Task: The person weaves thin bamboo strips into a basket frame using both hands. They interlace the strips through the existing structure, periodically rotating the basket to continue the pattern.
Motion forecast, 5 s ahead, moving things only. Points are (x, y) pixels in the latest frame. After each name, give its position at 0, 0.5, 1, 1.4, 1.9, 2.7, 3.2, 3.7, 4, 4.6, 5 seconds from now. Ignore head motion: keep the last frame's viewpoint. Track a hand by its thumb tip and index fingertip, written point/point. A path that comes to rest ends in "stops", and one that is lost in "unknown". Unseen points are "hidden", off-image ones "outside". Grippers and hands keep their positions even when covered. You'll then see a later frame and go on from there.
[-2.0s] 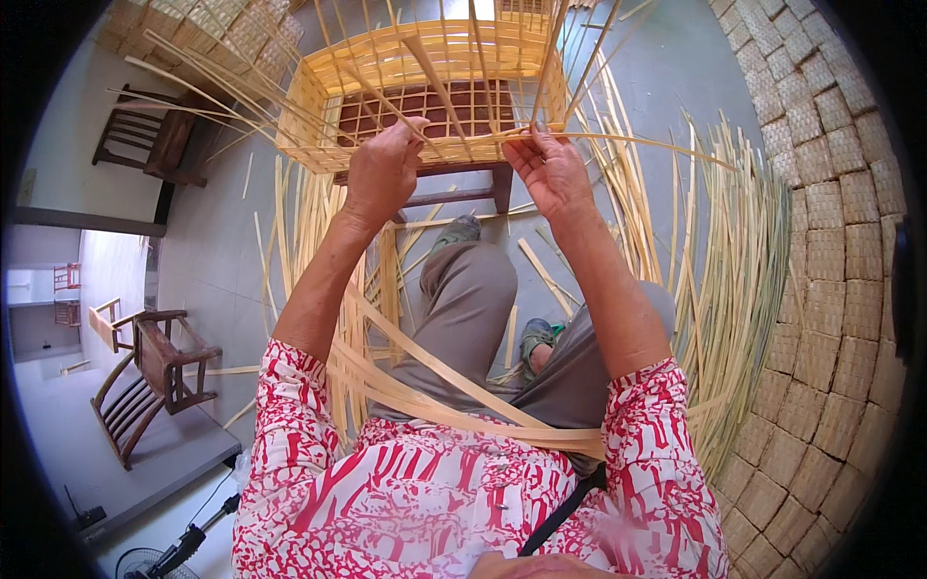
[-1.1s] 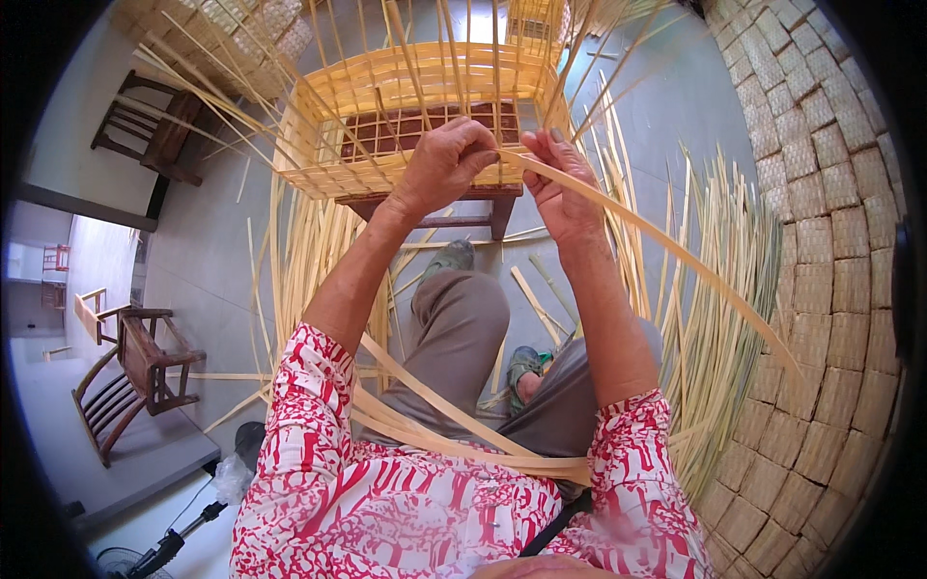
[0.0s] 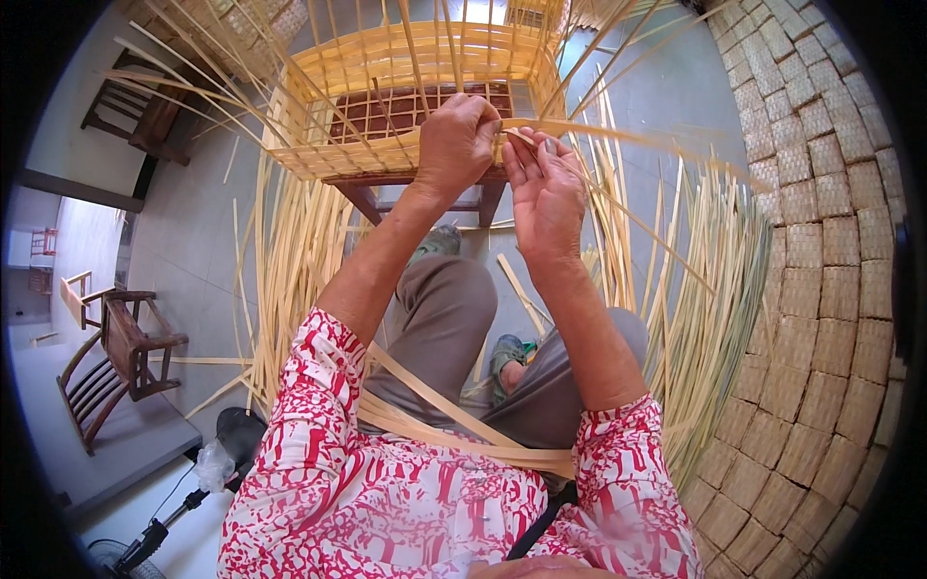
woven bamboo basket frame: (413, 98) (410, 98) (410, 107) (418, 99) (416, 99) (412, 96) (412, 96) (401, 98) (402, 92) (399, 111) (412, 140)
thin bamboo weaving strip: (558, 127) (570, 145) (572, 148) (591, 152) (599, 166) (582, 193) (618, 119) (595, 151) (563, 202) (550, 202) (554, 177)
left hand: (494, 122)/(491, 118) (469, 130)/(475, 118) (428, 192)/(432, 183) (522, 156)/(536, 140) (540, 145)/(541, 137) (538, 148)/(538, 139) (545, 122)/(540, 118) (524, 137)/(526, 131) (464, 160)/(463, 152) (454, 174)/(457, 163) (449, 215)/(456, 207)
right hand: (545, 139)/(540, 132) (581, 149)/(575, 149) (583, 144)/(574, 146) (583, 154)/(590, 146) (582, 158)/(584, 151) (561, 118)/(568, 120) (594, 138)/(587, 135) (568, 133)/(576, 117) (493, 170)/(488, 163) (486, 181)/(480, 175) (479, 204)/(503, 192)

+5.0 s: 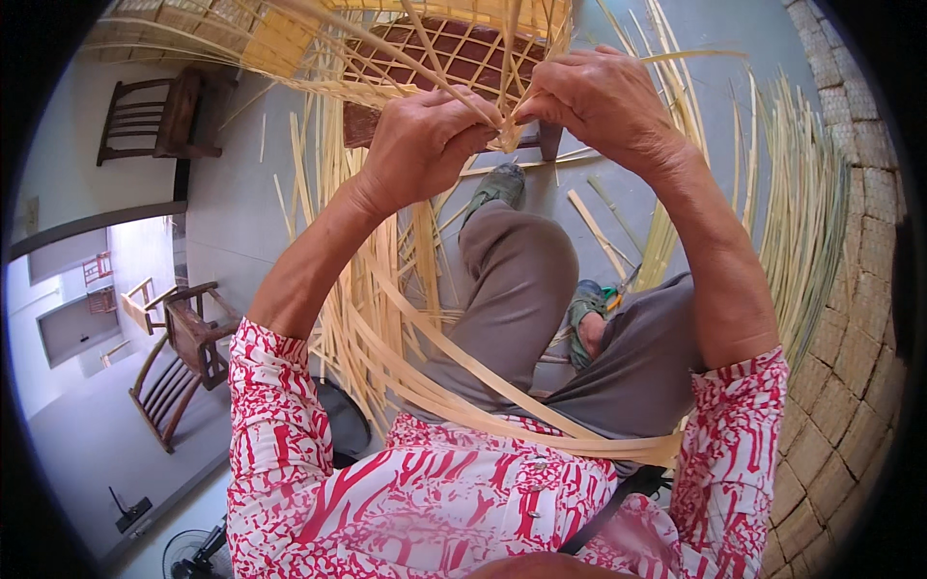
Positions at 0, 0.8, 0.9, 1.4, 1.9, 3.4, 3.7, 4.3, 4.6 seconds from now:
woven bamboo basket frame: (420, 51) (415, 43) (411, 32) (400, 31) (406, 10) (396, 24) (374, 18) (385, 16) (381, 7)
thin bamboo weaving strip: (608, 67) (541, 89) (579, 45) (538, 29) (539, 34) (563, 54) (562, 126) (558, 158) (582, 155)
left hand: (485, 130)/(492, 118) (482, 139)/(476, 105) (477, 134)/(464, 100) (439, 103)/(436, 101) (453, 80)/(448, 80) (442, 105)/(439, 101) (439, 108)/(432, 103) (441, 105)/(434, 100) (440, 110)/(436, 108)
right hand: (520, 110)/(549, 95) (510, 106)/(537, 94) (497, 92)/(528, 80) (532, 70)/(529, 68) (542, 156)/(539, 153) (552, 27)/(542, 26) (448, 56)/(438, 43) (495, 30)/(475, 3) outside/(498, 18)

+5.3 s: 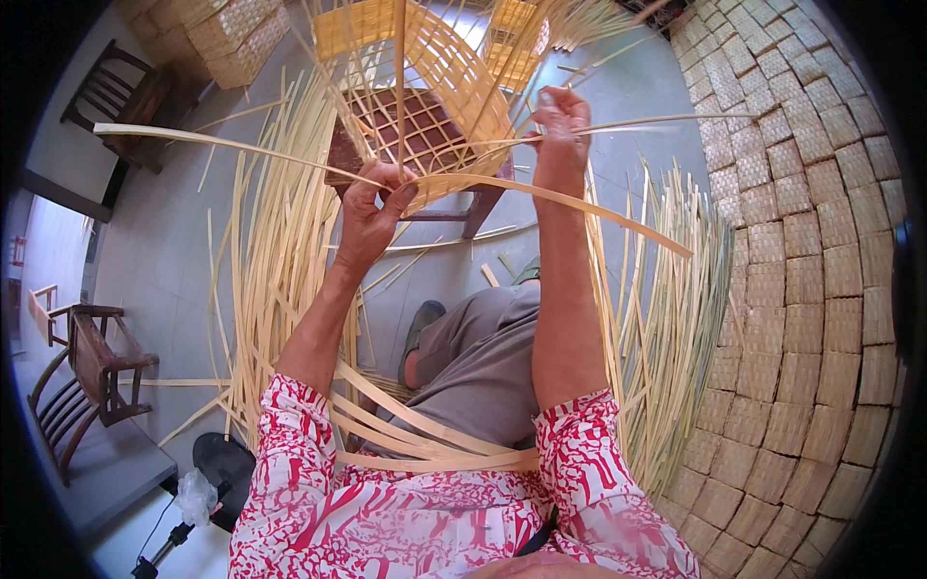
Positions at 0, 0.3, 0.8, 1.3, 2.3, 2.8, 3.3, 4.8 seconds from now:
woven bamboo basket frame: (413, 101) (427, 100) (428, 102) (404, 103) (385, 121) (420, 112) (426, 101) (428, 105)
thin bamboo weaving strip: (550, 195) (548, 124) (537, 128) (466, 126) (444, 169) (457, 143) (452, 158) (448, 164)
left hand: (418, 186)/(414, 180) (426, 183)/(422, 178) (427, 174)/(424, 169) (354, 160)/(357, 157) (314, 143)/(303, 119) (339, 110)/(339, 90) (344, 106)/(346, 91) (405, 179)/(410, 161)
right hand: (541, 98)/(544, 91) (606, 135)/(589, 125) (588, 126)/(577, 126) (531, 139)/(556, 100) (473, 177)/(456, 167) (474, 156)/(471, 153) (471, 171)/(469, 168) (464, 163)/(468, 166)

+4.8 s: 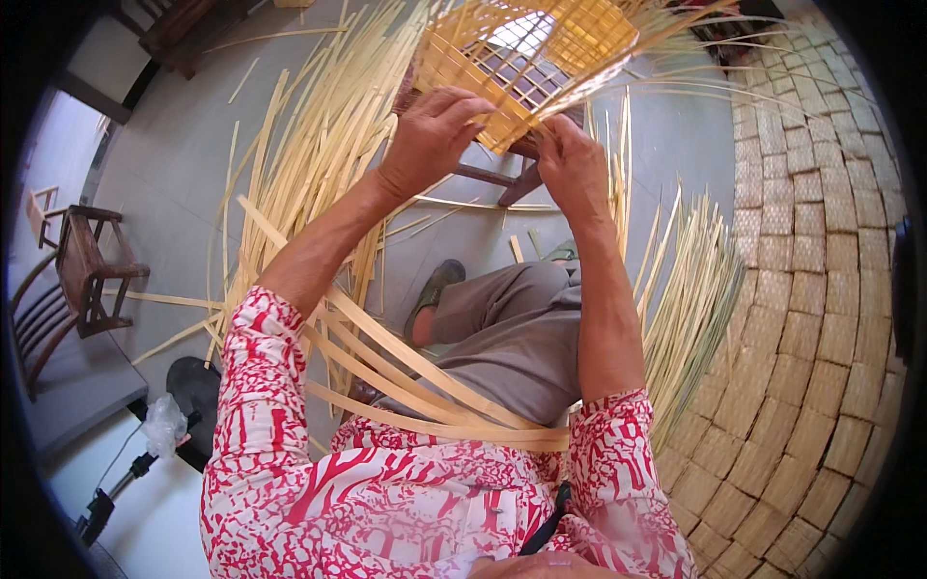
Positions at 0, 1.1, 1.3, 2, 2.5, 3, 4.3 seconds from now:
woven bamboo basket frame: (524, 61) (496, 110) (490, 119) (523, 73) (541, 60) (536, 67) (541, 50)
thin bamboo weaving strip: (529, 123) (503, 152) (488, 154) (498, 120) (485, 113) (496, 108) (519, 102)
left hand: (482, 126)/(495, 108) (482, 150)/(493, 145) (468, 159)/(478, 153) (473, 128)/(473, 114) (469, 99)/(466, 95) (472, 106)/(468, 101) (482, 97)/(484, 93)
right hand: (543, 128)/(544, 131) (509, 149)/(530, 148) (495, 148)/(515, 147) (506, 123)/(526, 123) (481, 137)/(466, 132) (507, 117)/(502, 108) (541, 99)/(535, 94)

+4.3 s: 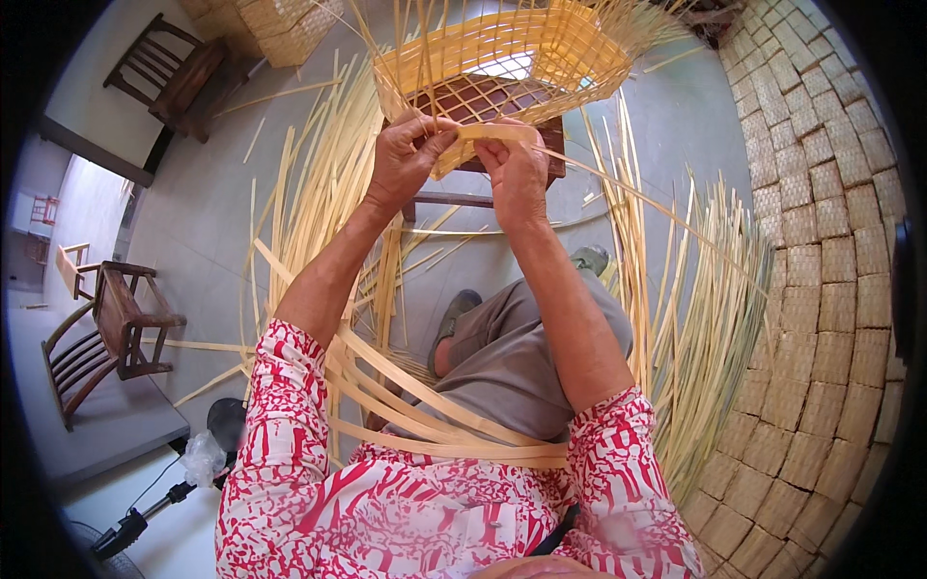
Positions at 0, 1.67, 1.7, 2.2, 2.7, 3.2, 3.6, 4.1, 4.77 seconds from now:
woven bamboo basket frame: (500, 75) (487, 89) (488, 90) (480, 102) (476, 99) (469, 101) (471, 98) (502, 112) (502, 112)
thin bamboo weaving strip: (490, 132) (486, 107) (487, 106) (467, 114) hidden hidden hidden hidden hidden
thin bamboo weaving strip: (413, 385) (413, 385) (413, 385) (413, 385) (413, 385) (413, 385) (413, 385) (416, 378) (520, 223)
left hand: (453, 134)/(456, 129) (452, 130)/(458, 115) (453, 130)/(459, 114) (418, 129)/(420, 115) (386, 139)/(344, 109) (393, 111)/(354, 104) (373, 115)/(328, 119) (350, 336)/(345, 324) (369, 194)/(356, 196)
right hand: (509, 124)/(505, 120) (515, 84)/(528, 89) (513, 84)/(527, 89) (496, 108)/(507, 98) (512, 123)/(527, 107) (474, 125)/(479, 140) (484, 130)/(480, 119) (543, 256)/(524, 250) (643, 278)/(665, 277)

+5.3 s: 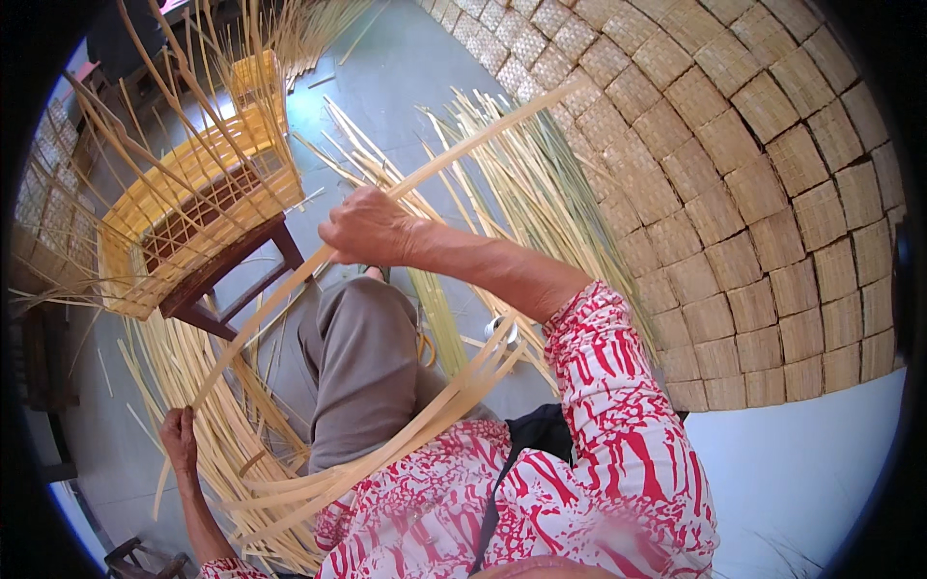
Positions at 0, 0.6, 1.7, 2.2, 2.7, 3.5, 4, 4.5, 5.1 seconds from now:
woven bamboo basket frame: (200, 210) (200, 210) (189, 215) (190, 215) (190, 205) (168, 223) (154, 218) (176, 217) (196, 206)
thin bamboo weaving strip: (322, 256) (284, 270) (436, 125) (500, 113) (467, 149) (414, 80) (285, 144) (266, 163) (256, 171)
left hand: (185, 409)/(186, 420) (198, 468)/(201, 481) (188, 173)/(154, 168) (229, 144)/(207, 126) (281, 104)/(248, 72) (235, 170)/(248, 147) (191, 193)/(196, 170) (137, 251)/(122, 226) (136, 246)/(121, 231)
right hand: (340, 250)/(348, 236) (295, 246)/(299, 239) (579, 155)/(570, 160) (540, 93)/(528, 80) (490, 132)/(479, 126) (486, 86)/(477, 84) (310, 120)/(298, 123) (298, 142)/(290, 143) (312, 146)/(301, 150)

